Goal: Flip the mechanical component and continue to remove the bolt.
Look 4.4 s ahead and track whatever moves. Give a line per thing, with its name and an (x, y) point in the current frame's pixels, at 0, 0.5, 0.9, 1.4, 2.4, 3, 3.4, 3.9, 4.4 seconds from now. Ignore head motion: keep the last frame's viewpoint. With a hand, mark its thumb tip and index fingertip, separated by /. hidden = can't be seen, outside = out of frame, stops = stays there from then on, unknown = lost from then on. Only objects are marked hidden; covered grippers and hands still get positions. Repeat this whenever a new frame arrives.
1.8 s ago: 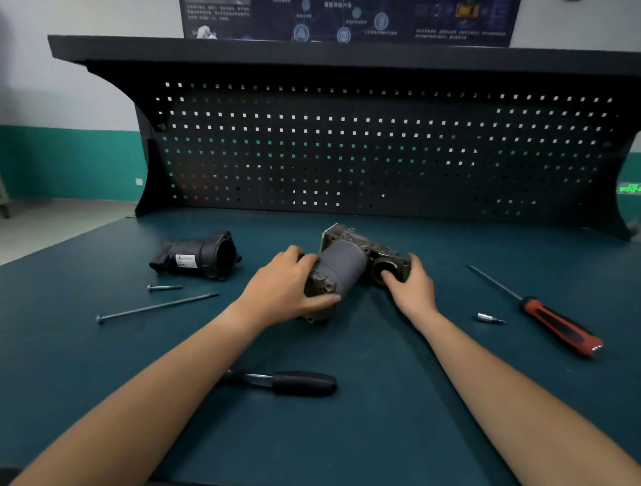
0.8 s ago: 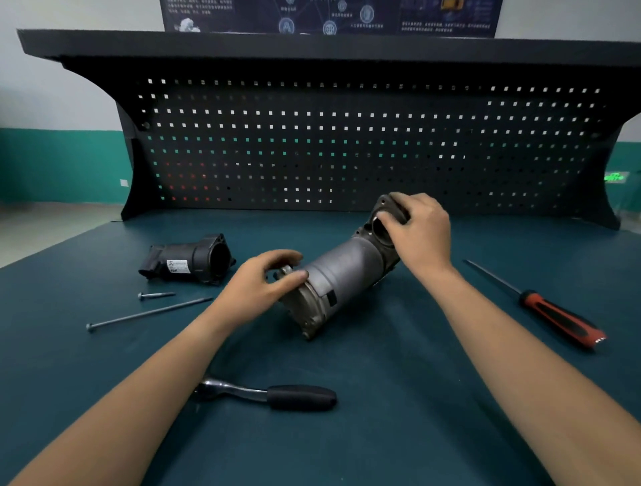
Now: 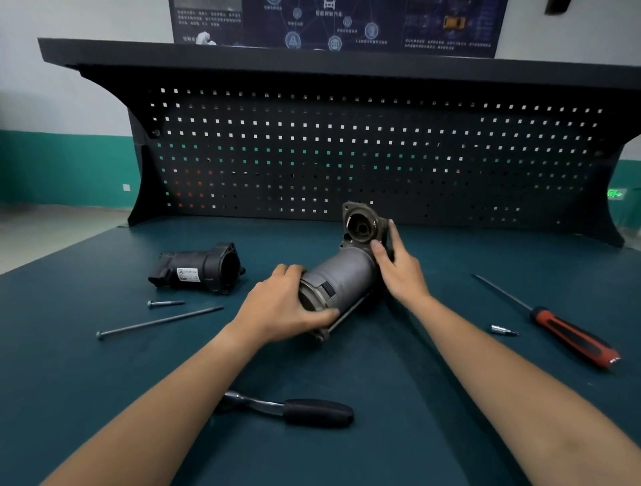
grey cylindrical motor assembly: (345, 277) (340, 275) (320, 266) (312, 270) (374, 290) stops
black-handled ratchet wrench with extension: (274, 408) (274, 408) (274, 408) (274, 408) (274, 408) (184, 365) (274, 390) (370, 396) (378, 378)
left hand: (337, 309)/(308, 270) (337, 299)/(305, 283) (316, 297)/(289, 258) (304, 274)/(292, 288) (340, 347)/(334, 322) (150, 273)/(169, 308) (197, 287)/(262, 339) (443, 407)/(422, 426) (389, 269)/(421, 299)
right hand: (372, 240)/(390, 218) (358, 231)/(366, 230) (332, 223)/(340, 230) (298, 233)/(317, 238) (376, 239)/(378, 228) (400, 264)/(407, 289) (361, 344)/(347, 340) (368, 319)/(361, 325) (372, 312)/(368, 330)

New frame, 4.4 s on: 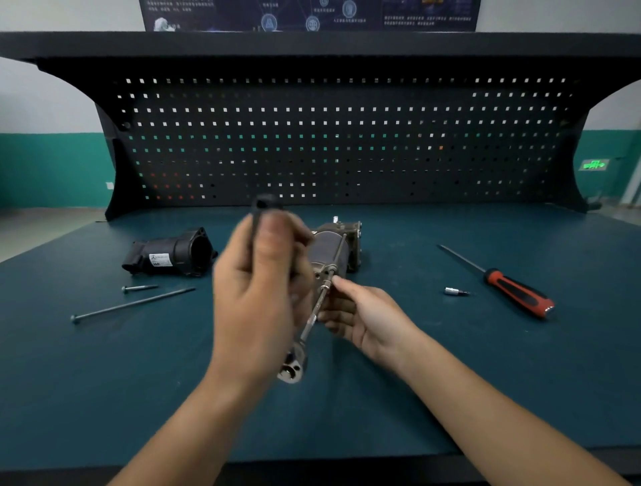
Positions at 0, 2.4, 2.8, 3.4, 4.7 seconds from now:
grey cylindrical motor assembly: (329, 251) (320, 257) (320, 253) (318, 256) (315, 259)
black-handled ratchet wrench with extension: (284, 316) hidden hidden (238, 332) (193, 291)
right hand: (326, 280)/(319, 295) (309, 309)/(317, 248) stops

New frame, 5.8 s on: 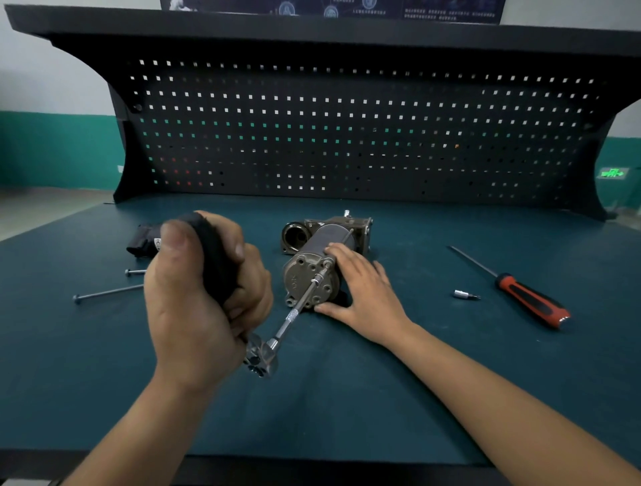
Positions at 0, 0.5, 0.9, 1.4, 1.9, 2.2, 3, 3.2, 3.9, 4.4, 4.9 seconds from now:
grey cylindrical motor assembly: (322, 251) (320, 251) (320, 252) (304, 234) (322, 248) (322, 251) (320, 250) (319, 249) (321, 249) (326, 247) (326, 247)
black-handled ratchet wrench with extension: (232, 311) (223, 327) (285, 300) (355, 268) (370, 322) (219, 289) (213, 296) (208, 295) (204, 282) (328, 302) (306, 390)
left hand: (174, 228)/(243, 266) (154, 248)/(223, 277) unknown
right hand: (312, 304)/(322, 242) (311, 304)/(323, 242) (312, 305)/(322, 243) (316, 300)/(322, 244) (310, 296)/(324, 253) (313, 302)/(324, 241) (311, 302)/(321, 241) (311, 301)/(322, 241) (310, 301)/(321, 238) (312, 281)/(296, 289) (310, 269)/(296, 279)

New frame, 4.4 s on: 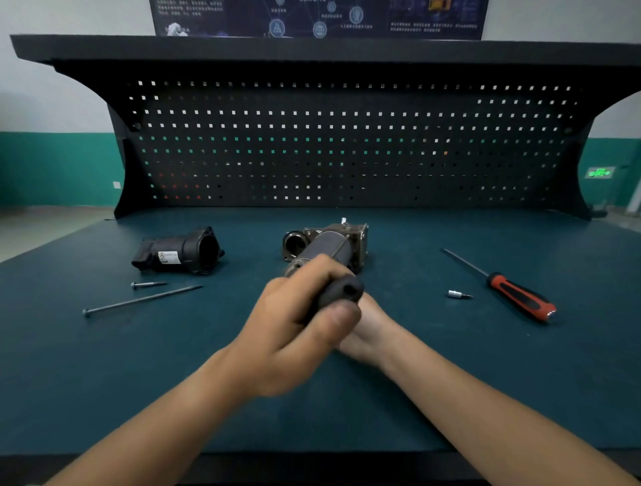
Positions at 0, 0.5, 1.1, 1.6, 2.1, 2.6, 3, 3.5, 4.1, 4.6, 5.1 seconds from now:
black-handled ratchet wrench with extension: (330, 298) (313, 379) (353, 355) (227, 289) (230, 292) (335, 325) (227, 298) (344, 379) (276, 315) (214, 308) (246, 309)
left hand: (364, 281)/(358, 295) (403, 335)/(400, 331) (397, 348)/(395, 351) (162, 186)/(206, 215) (142, 196)/(199, 220) (384, 309)/(374, 305) (155, 198)/(203, 232) (400, 397)/(391, 380) (292, 264)/(308, 287) (129, 233)/(175, 248) (198, 197)/(240, 236)
right hand: (313, 286)/(298, 294) (310, 274)/(298, 284) (311, 285)/(302, 287) (309, 274)/(298, 287) (315, 275)/(298, 281) (313, 284)/(303, 288) (309, 274)/(302, 286) (305, 275)/(295, 285) (309, 280)/(301, 284) (315, 277)/(297, 280) (310, 273)/(299, 284)

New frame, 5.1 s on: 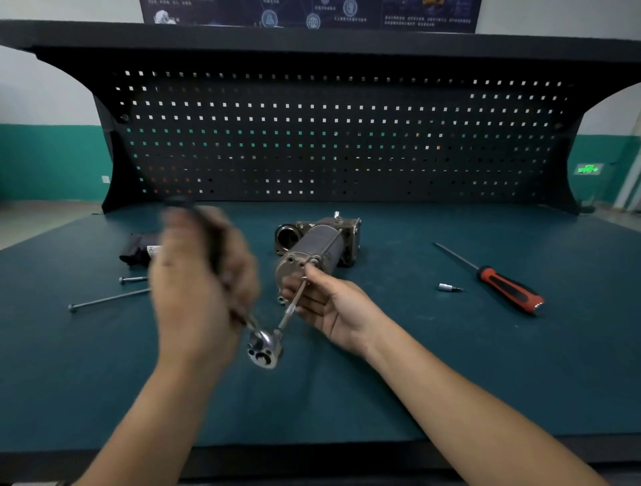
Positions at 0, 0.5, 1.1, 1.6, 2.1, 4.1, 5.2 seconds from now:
black-handled ratchet wrench with extension: (232, 301) (336, 389) (263, 262) (213, 259) (321, 379) (210, 303) (229, 295)
left hand: (182, 186)/(226, 227) (411, 414)/(415, 381) (280, 155)/(326, 178) (134, 157)/(186, 158) (398, 386)/(400, 354) (156, 221)/(188, 262) (198, 184)/(244, 232)

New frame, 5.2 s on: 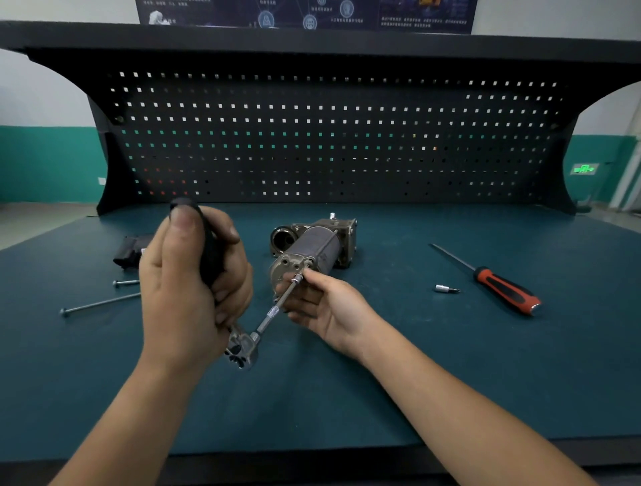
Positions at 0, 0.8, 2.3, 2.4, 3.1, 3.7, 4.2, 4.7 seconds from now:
black-handled ratchet wrench with extension: (218, 301) (294, 296) (185, 298) (191, 300) (215, 292) (202, 277) (211, 280) (252, 289)
left hand: (185, 188)/(235, 236) (352, 290)/(345, 297) (102, 213)/(155, 232) (120, 206)/(179, 231) (164, 175)/(227, 216) (146, 186)/(197, 192) (182, 284)/(196, 250) (253, 259)/(268, 227)
right hand: (300, 270)/(286, 280) (301, 279)/(301, 242) (299, 270)/(282, 273) (296, 271)/(284, 275) (294, 273)/(284, 279) (295, 272)/(285, 278) (295, 269)/(280, 277) (291, 272)/(281, 282)

